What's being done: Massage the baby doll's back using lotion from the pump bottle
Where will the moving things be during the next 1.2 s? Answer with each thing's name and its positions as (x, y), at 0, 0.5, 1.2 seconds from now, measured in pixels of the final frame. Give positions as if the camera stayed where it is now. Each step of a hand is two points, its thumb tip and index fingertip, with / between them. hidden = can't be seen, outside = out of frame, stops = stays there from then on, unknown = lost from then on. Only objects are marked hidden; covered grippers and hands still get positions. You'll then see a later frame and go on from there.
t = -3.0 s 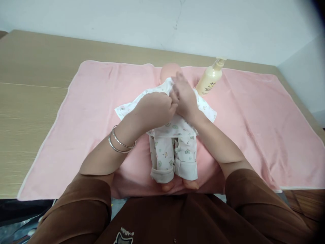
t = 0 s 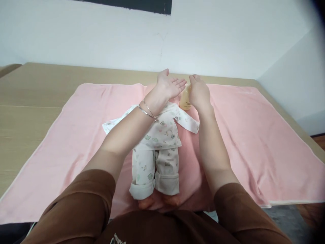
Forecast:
left hand: (170, 70)/(178, 77) (135, 86)/(153, 80) (141, 93)/(161, 92)
right hand: (188, 82)/(186, 78) (192, 86)/(190, 77) (189, 92)/(188, 75)

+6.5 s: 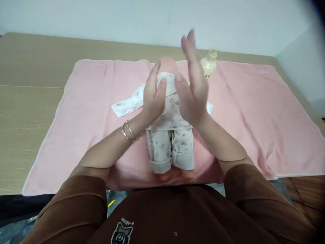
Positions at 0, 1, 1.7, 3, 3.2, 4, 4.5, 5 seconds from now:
left hand: (159, 79)/(161, 68) (160, 83)/(161, 80) (158, 84)/(162, 81) (167, 88)/(162, 82) (163, 86)/(162, 85) stops
right hand: (176, 75)/(174, 54) (166, 97)/(165, 84) (167, 96)/(160, 86) (172, 83)/(178, 77) (172, 85)/(176, 79) (170, 90)/(172, 89) (169, 86)/(172, 85) (170, 87)/(173, 88)

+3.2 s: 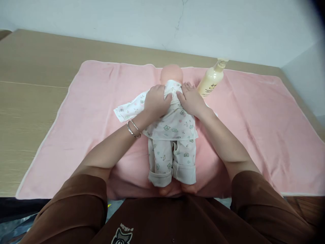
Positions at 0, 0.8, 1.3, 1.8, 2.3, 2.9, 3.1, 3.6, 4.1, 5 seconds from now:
right hand: (177, 92)/(182, 85) (175, 97)/(177, 96) (175, 93)/(177, 91) (176, 94)/(179, 95) (175, 95)/(178, 94) (175, 94)/(178, 88) (175, 94)/(178, 90) (176, 92)/(178, 89) (174, 93)/(177, 89) (174, 98)/(178, 91)

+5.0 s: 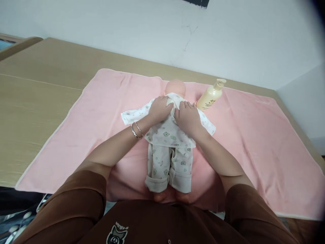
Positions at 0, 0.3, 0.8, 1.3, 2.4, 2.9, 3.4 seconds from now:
left hand: (171, 103)/(170, 104) (172, 106)/(169, 102) (172, 103)/(169, 102) (169, 103)/(171, 101) (167, 103)/(169, 98) (169, 106)/(170, 98) (176, 106)/(177, 98)
right hand: (177, 108)/(181, 103) (177, 103)/(180, 102) (178, 107)/(180, 104) (177, 110)/(180, 101) (175, 110)/(176, 96) (174, 111)/(175, 100) (230, 83)/(233, 69)

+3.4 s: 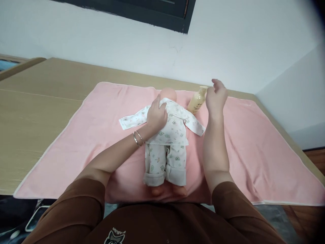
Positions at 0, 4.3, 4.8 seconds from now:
left hand: (167, 110)/(168, 104) (170, 96)/(181, 91) (154, 92)/(157, 89)
right hand: (210, 89)/(211, 79) (151, 136)/(135, 108) (167, 109)/(161, 98)

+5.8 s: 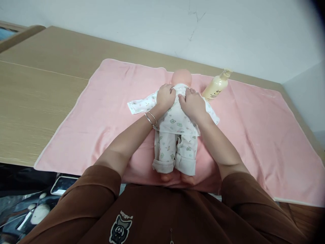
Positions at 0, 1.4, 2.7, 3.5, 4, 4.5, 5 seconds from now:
left hand: (172, 89)/(176, 90) (172, 90)/(176, 90) (180, 95)/(176, 92) (180, 96)/(177, 90) (179, 93)/(175, 91) (177, 96)/(179, 92) (176, 94)/(178, 93)
right hand: (181, 95)/(186, 89) (180, 98)/(184, 95) (185, 95)/(188, 94) (185, 92)/(186, 95) (184, 95)/(185, 93) stops

